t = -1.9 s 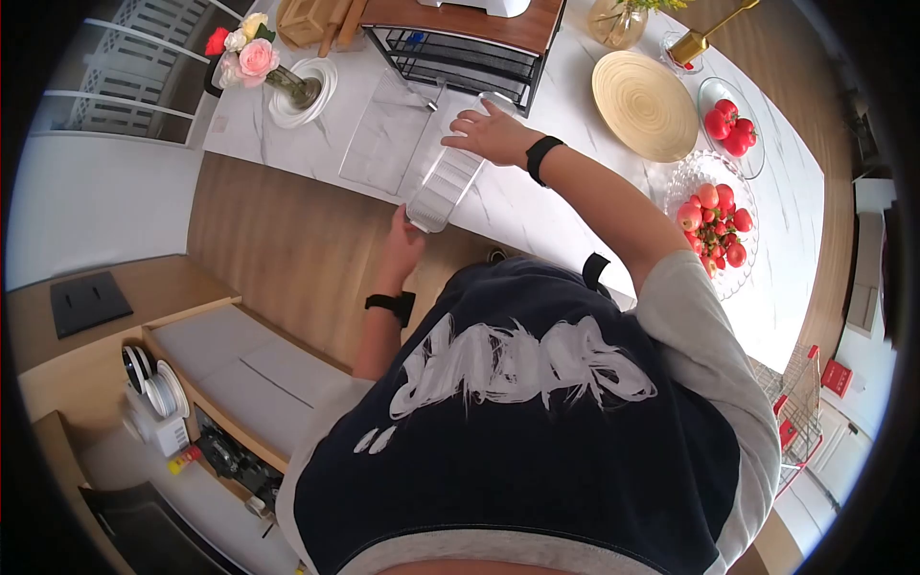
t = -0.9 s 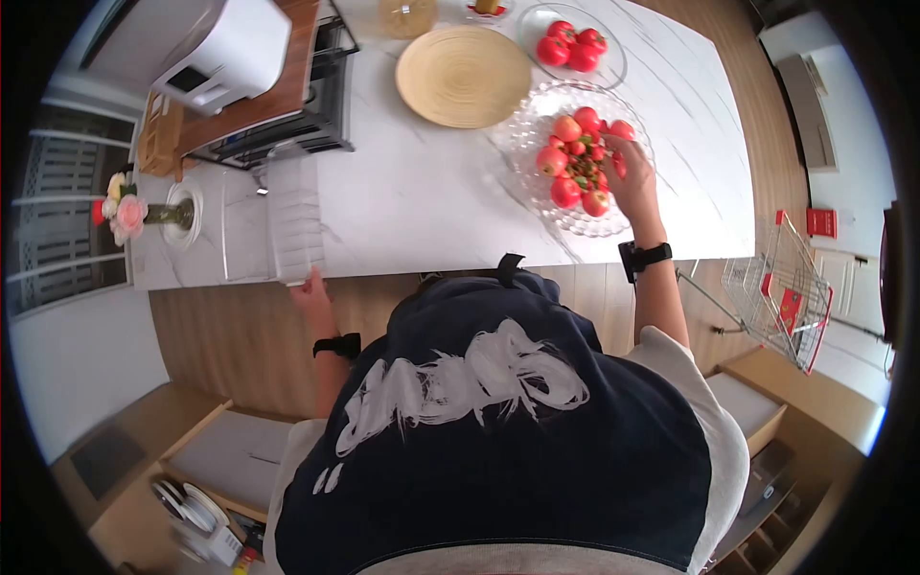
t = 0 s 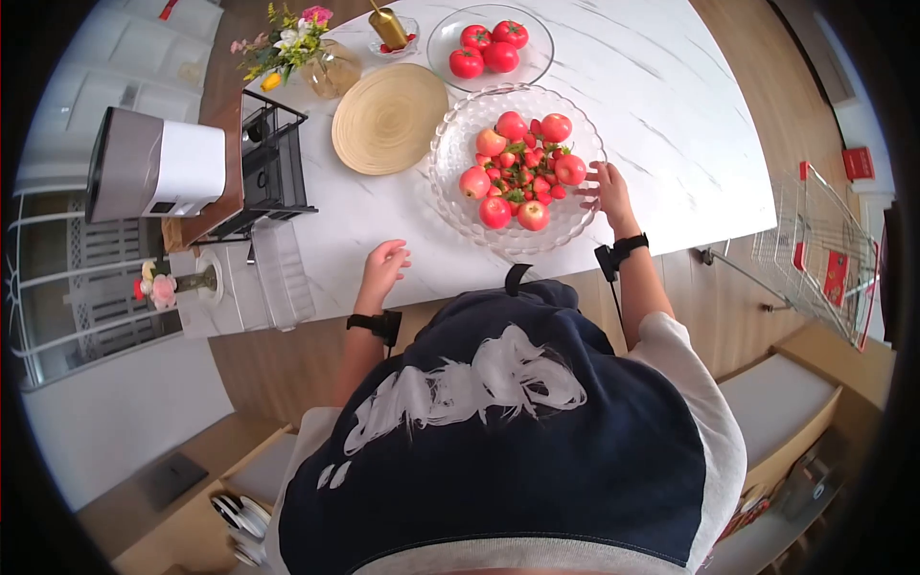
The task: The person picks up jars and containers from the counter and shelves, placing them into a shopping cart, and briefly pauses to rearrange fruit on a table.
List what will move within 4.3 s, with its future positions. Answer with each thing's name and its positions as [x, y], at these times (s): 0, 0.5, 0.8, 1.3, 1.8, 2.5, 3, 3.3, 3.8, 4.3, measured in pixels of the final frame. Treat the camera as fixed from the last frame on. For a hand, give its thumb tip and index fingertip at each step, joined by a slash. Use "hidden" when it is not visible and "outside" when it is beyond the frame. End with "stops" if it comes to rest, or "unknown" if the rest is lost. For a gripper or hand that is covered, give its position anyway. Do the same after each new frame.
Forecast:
left hand: [403, 250]/[403, 243] [469, 196]/[479, 187] [628, 272]/[643, 266] [761, 427]/[767, 430] [797, 404]/[798, 404] [829, 397]/[830, 397] [851, 357]/[852, 355] [843, 335]/[847, 319] [847, 326]/[844, 321] [852, 308]/[849, 302]
right hand: [599, 162]/[590, 164] [666, 346]/[658, 345] [570, 445]/[556, 441] [587, 460]/[595, 457] [662, 476]/[668, 470] [763, 481]/[765, 477] [805, 442]/[807, 439] [800, 438]/[801, 434] [796, 441]/[794, 440] [793, 442]/[793, 439]

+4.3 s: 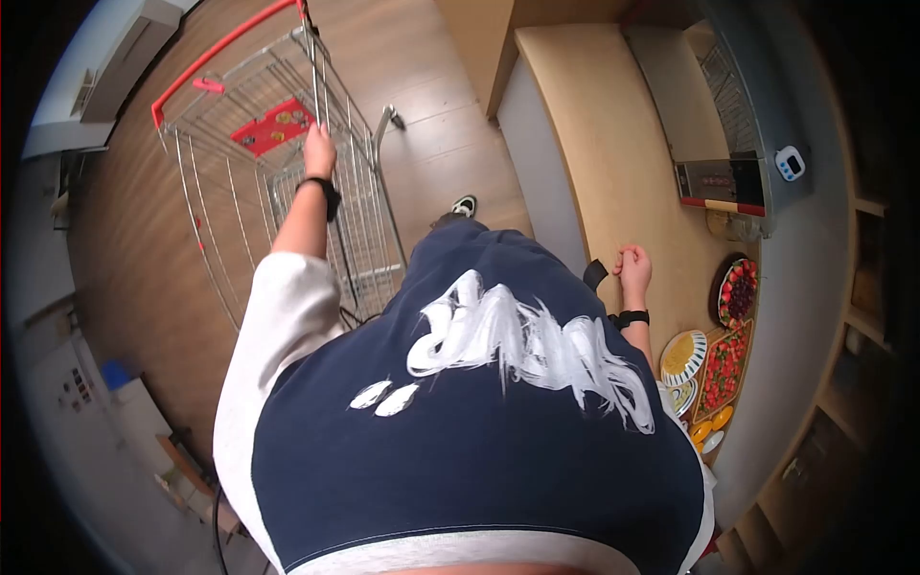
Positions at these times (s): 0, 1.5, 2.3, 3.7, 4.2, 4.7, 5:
wire shopping cart with red handle: [280, 187] [290, 129] [322, 87] [361, 147] [379, 143] [394, 158] [415, 158]
left hand: [324, 120]/[321, 126] [370, 188]/[363, 195] [311, 168]/[313, 150] [430, 200]/[398, 209] [436, 201]/[449, 161] [463, 191]/[461, 148] [476, 188]/[473, 150]
right hand: [627, 248]/[620, 248] [628, 251]/[623, 251] [629, 253]/[625, 253] [632, 255]/[629, 253] [633, 254]/[631, 253] [736, 243]/[761, 250] [732, 215]/[761, 222]

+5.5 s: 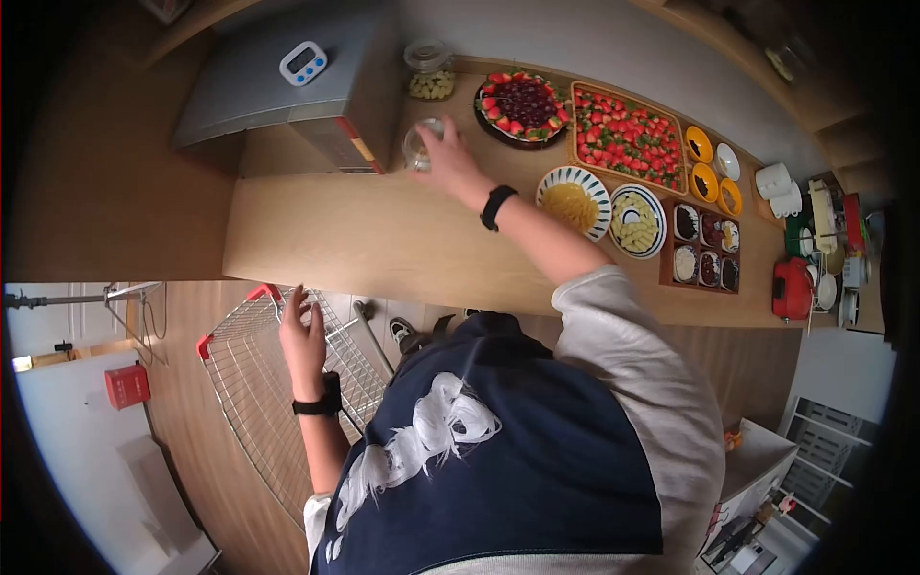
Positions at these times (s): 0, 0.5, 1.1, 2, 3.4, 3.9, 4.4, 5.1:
glass jar of yellow pasta: [427, 147] [419, 213] [408, 224] [233, 398] [393, 438] [399, 433] stops
glass jar of pale yellow pieces: [430, 72] [430, 72] [427, 69] [437, 97] hidden [374, 407] stops
left hand: [318, 305]/[299, 284] [427, 237]/[400, 179] [419, 239]/[399, 189] [244, 416]/[190, 397] [394, 442]/[379, 451] [403, 432]/[388, 441] [358, 430]/[351, 430] [284, 331]/[282, 323]
right hand: [415, 172]/[420, 125] [461, 182]/[451, 141] [433, 71]/[442, 32] [424, 97]/[422, 65] [356, 431]/[350, 436] [379, 428]/[373, 428] [294, 417]/[287, 411] unknown

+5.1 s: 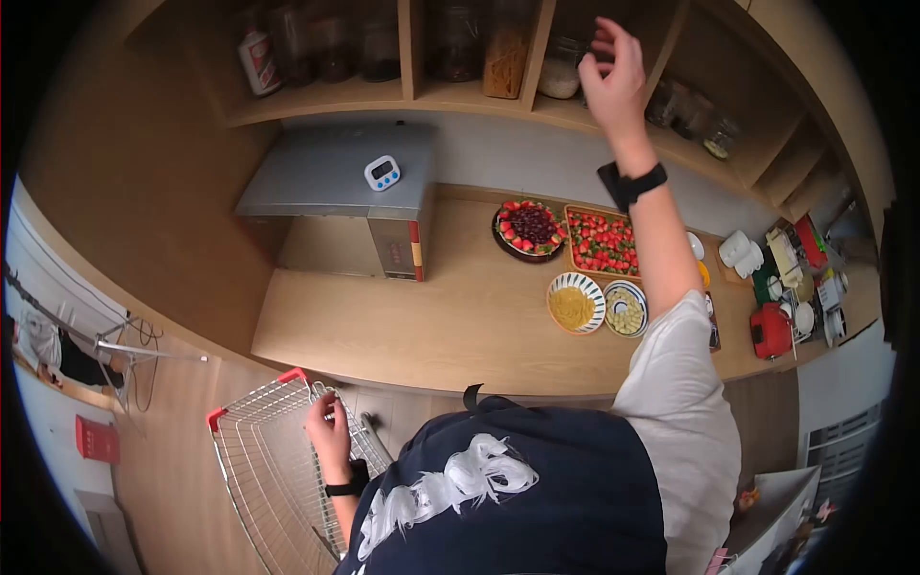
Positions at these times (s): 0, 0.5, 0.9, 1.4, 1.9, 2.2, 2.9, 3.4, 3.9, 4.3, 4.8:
glass jar of oats: [562, 69] [562, 71] [577, 47] [451, 334] [346, 417] [278, 471] [300, 540] [367, 544] [387, 536] stops
plastic container with dark contents: hidden [602, 94] [602, 94] [602, 94] [602, 90] [602, 88] [419, 222] [368, 399] [341, 455] [315, 499] [331, 537]
left hand: [335, 401]/[333, 395] [350, 413]/[349, 407] [351, 415]/[349, 408] [475, 386]/[401, 291] [355, 433]/[299, 384] [264, 476]/[225, 459] [289, 533]/[267, 545] [367, 541]/[345, 549] [384, 536]/[370, 551] [292, 518]/[307, 500] [329, 543]/[328, 548]
right hand: [587, 54]/[596, 21] [546, 52]/[566, 38] [567, 28]/[592, 17] [488, 364]/[432, 263] [578, 79]/[579, 75] [587, 78]/[596, 73] [439, 241]/[446, 188] [381, 416]/[354, 382] [351, 449]/[317, 449] [316, 485]/[296, 502] [326, 459]/[300, 462]

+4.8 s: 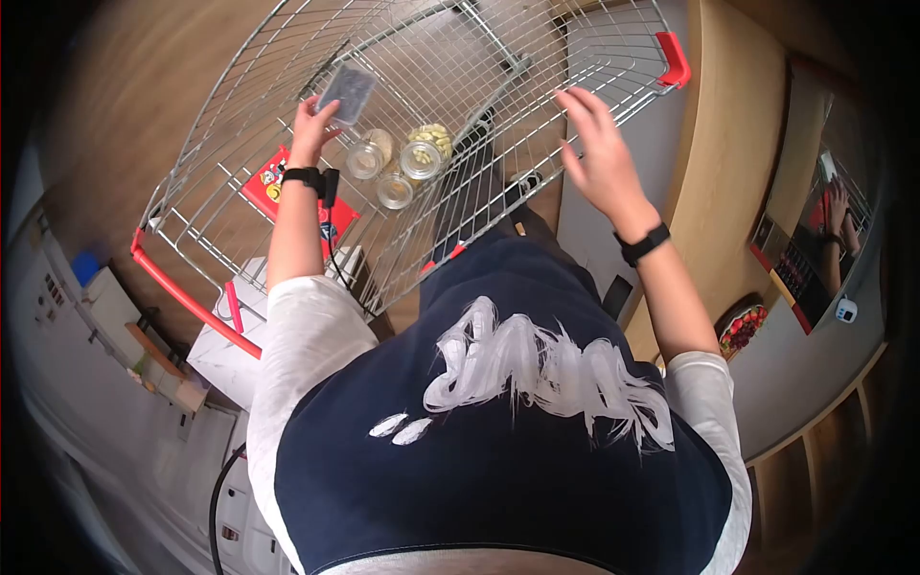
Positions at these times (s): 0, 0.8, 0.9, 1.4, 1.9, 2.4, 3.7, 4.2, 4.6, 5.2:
plastic container with dark contents: [346, 93] [343, 130] [342, 127] [347, 120] stops
tall clear spaghetti container: [828, 452] [828, 452] [828, 452] [828, 452] [828, 452] [828, 452] [797, 500] [753, 473] [702, 456] [612, 166]
left hand: [340, 102]/[323, 96] [332, 135]/[328, 139] [333, 133]/[329, 143] [327, 143]/[330, 143] [366, 114]/[362, 104] [371, 47]/[370, 35] [637, 243]/[655, 222] [729, 456]/[787, 452] [657, 481]/[750, 493] [598, 170]/[567, 54]
right hand: [571, 142]/[559, 95] [663, 276]/[667, 259] [658, 289]/[662, 274] [641, 291]/[636, 287] [632, 304]/[631, 293] [771, 425]/[786, 424] [797, 534]/[792, 536] [721, 509]/[729, 520] [684, 477]/[698, 494] [755, 387]/[784, 387]

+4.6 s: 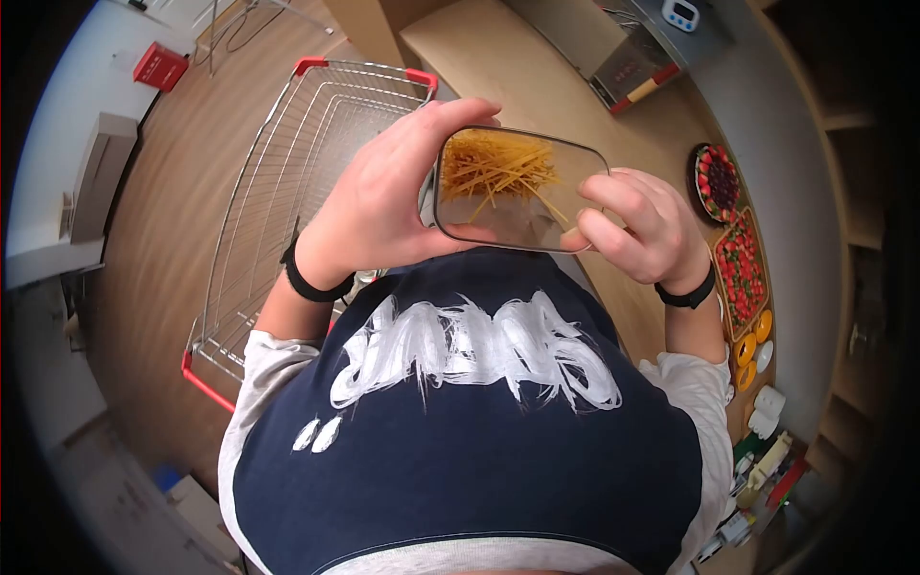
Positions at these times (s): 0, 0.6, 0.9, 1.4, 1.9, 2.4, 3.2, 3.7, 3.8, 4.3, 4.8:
tall clear spaghetti container: [517, 184] [315, 144] [340, 175] [383, 213] [380, 226] [383, 228] stops
glass jar with dark red contents: hidden hidden hidden hidden hidden hidden hidden [713, 74] [588, 102] [393, 122] [324, 148]
left hand: [483, 241]/[493, 94] [312, 150]/[274, 132] [344, 182]/[317, 163] [388, 228]/[364, 195] [382, 238]/[371, 211] [320, 186]/[298, 158] [252, 155]/[223, 123] [429, 90]/outside [526, 130]/[563, 1] [385, 156]/[395, 74] [333, 154]/[311, 123]
right hand: [569, 232]/[592, 215] [572, 119]/[572, 79] [592, 193]/[590, 180] [579, 224]/[580, 213] [588, 217]/[590, 208] unknown

